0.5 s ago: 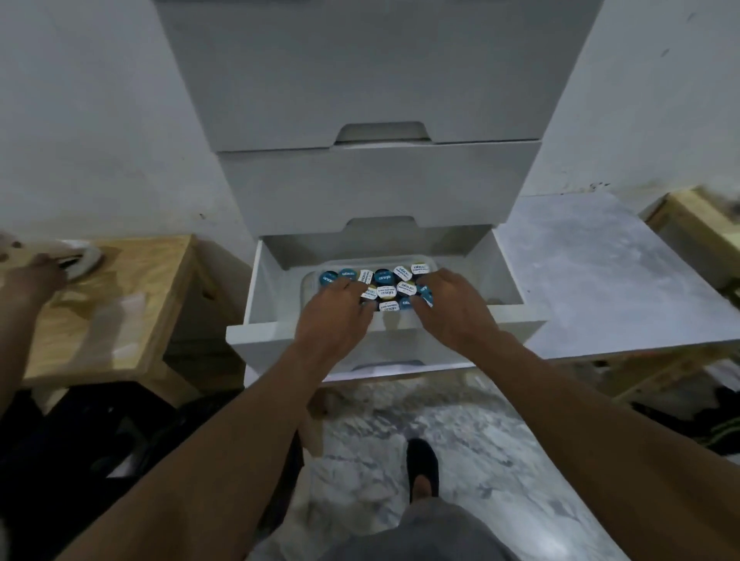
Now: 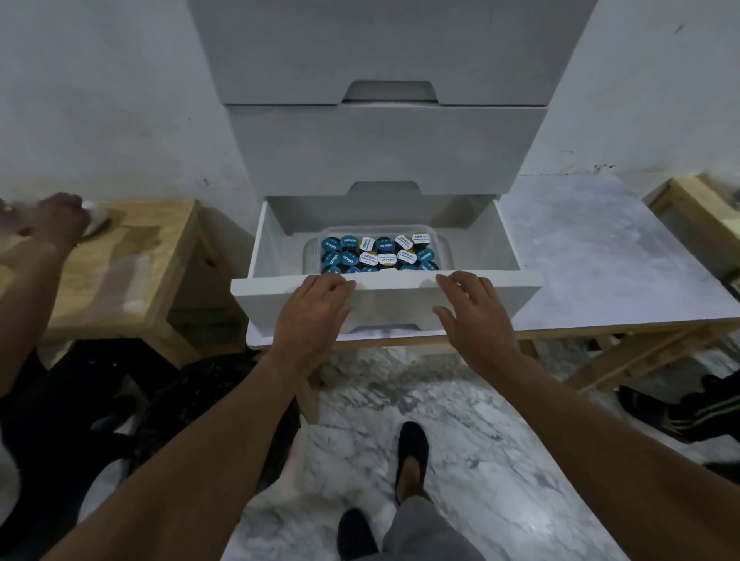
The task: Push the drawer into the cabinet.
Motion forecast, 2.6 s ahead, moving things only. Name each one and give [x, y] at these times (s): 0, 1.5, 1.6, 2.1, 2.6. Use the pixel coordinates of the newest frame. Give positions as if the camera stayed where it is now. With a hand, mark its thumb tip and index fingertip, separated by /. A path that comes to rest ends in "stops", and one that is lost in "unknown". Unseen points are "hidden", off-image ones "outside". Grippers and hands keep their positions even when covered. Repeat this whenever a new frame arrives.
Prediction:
white plastic drawer: [388, 302] [380, 223] [380, 220] [380, 208] [379, 206]
left hand: [347, 307]/[349, 283] [354, 208]/[321, 159] [353, 206]/[313, 155] [353, 199]/[313, 149] [352, 196]/[314, 149]
right hand: [440, 309]/[445, 281] [421, 204]/[447, 162] [419, 202]/[447, 157] [416, 197]/[451, 152] [416, 194]/[453, 154]

